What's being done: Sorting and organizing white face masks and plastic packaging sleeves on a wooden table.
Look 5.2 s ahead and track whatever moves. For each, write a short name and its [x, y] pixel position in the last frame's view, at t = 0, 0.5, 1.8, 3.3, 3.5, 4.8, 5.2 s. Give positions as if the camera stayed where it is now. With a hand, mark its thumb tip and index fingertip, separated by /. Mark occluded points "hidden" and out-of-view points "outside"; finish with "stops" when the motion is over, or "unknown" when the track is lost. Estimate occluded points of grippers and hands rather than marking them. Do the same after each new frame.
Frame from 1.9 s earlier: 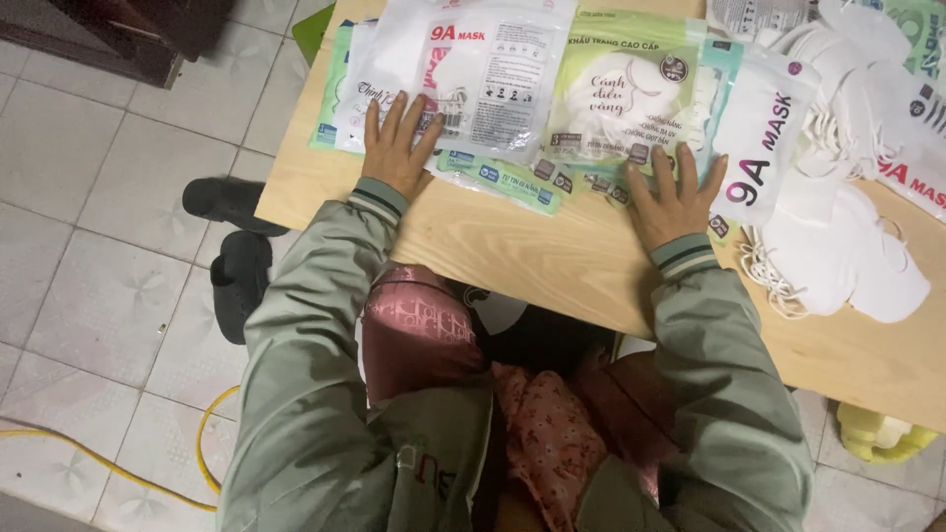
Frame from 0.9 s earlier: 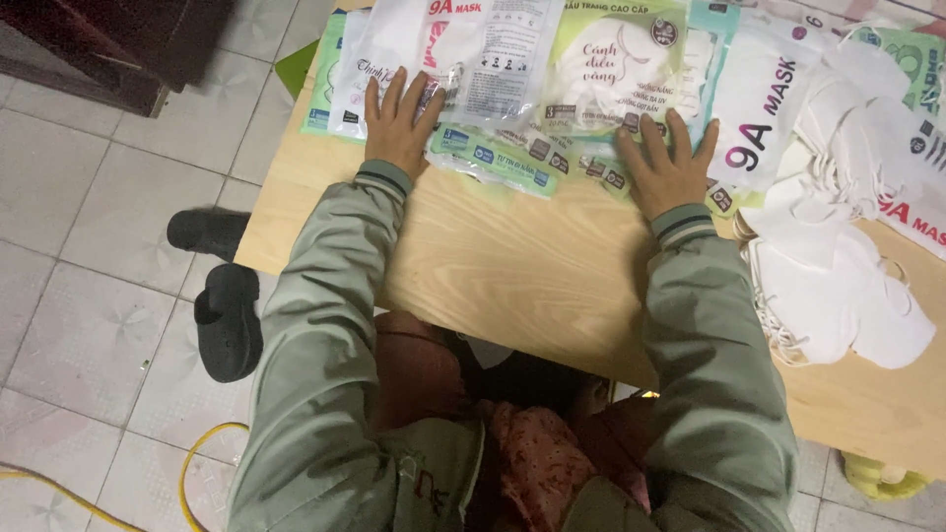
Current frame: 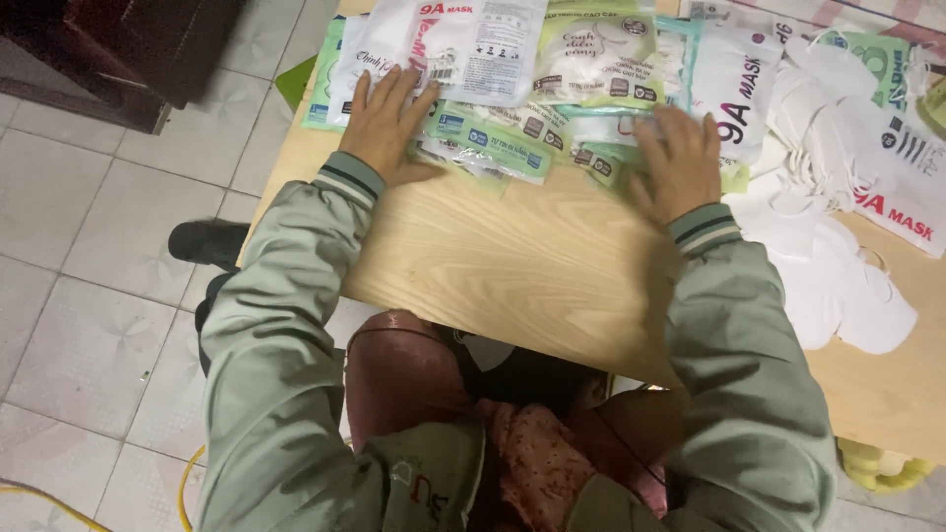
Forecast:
pile of white and green plastic mask sleeves with red 9A print: [439, 77] [436, 75] [423, 84] [486, 172] stops
pile of lime, teal and purple-print plastic mask sleeves: [639, 89] [651, 80] [629, 97] [628, 199] stops
pile of white face masks: [820, 278] [820, 278] [820, 278] [820, 278] [809, 309] [772, 316] [720, 314]
left hand: [437, 174]/[438, 83] [511, 150]/[524, 66] [511, 197]/[528, 116] [558, 300]/[570, 273] [562, 296]/[570, 272] [560, 290]/[560, 268] [557, 288]/[561, 266]
right hand: [634, 167]/[637, 113] [618, 120]/[614, 58] [648, 131]/[646, 89] [799, 287]/[816, 282] [743, 285]/[802, 267] [710, 254]/[759, 258] [700, 267]/[726, 263]

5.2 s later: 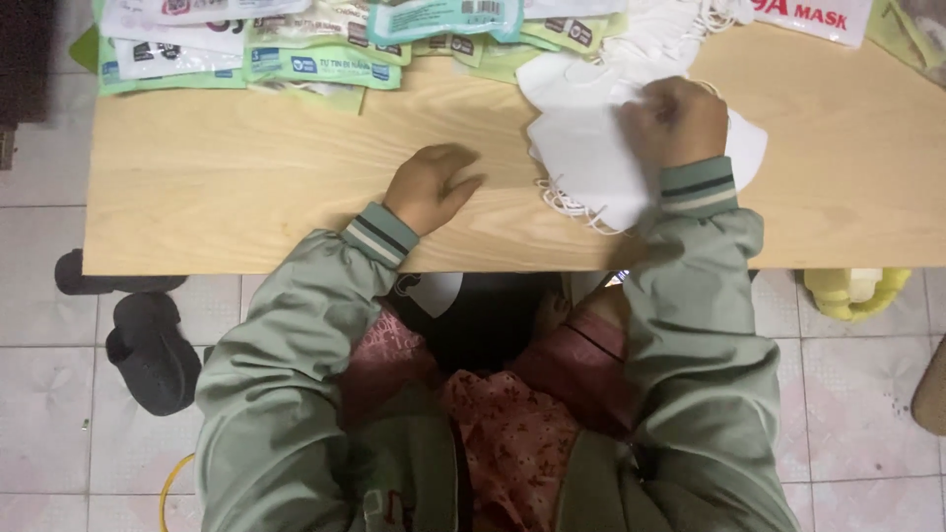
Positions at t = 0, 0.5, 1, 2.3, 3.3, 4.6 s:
white folded face mask: [599, 160] [597, 161] [497, 205] [504, 192] [495, 192] [498, 207]
left hand: [476, 183]/[474, 157] [475, 178]/[474, 151] [482, 169]/[486, 153] [484, 172]/[488, 168] [474, 162]/[481, 147] [483, 177]/[488, 169]
right hand: [623, 114]/[649, 100] [634, 120]/[641, 113] [521, 164]/[520, 153] [536, 159]/[535, 151] [520, 161]/[532, 127] [676, 96]/[686, 87]

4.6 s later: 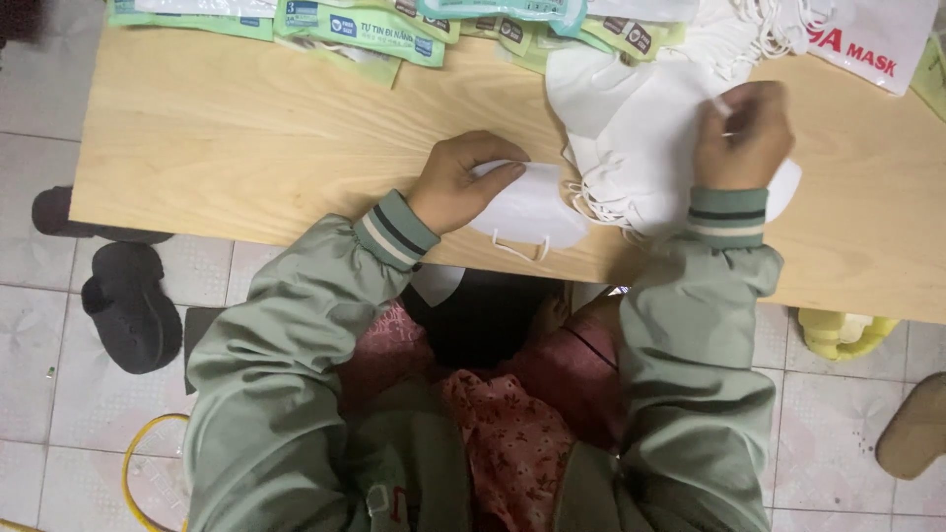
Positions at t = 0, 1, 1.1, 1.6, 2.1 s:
white folded face mask: [665, 140] [539, 191] [533, 197] [535, 207] [537, 207]
white folded face mask: hidden hidden hidden [653, 157] [684, 94]
left hand: [515, 170]/[521, 162] [520, 160]/[528, 149] [528, 162]/[531, 141] [519, 172]/[524, 161] [522, 181]/[530, 173]
right hand: [716, 111]/[730, 104] [563, 178]/[558, 145] [550, 182]/[550, 153] [681, 137]/[712, 119] [734, 99]/[741, 104]

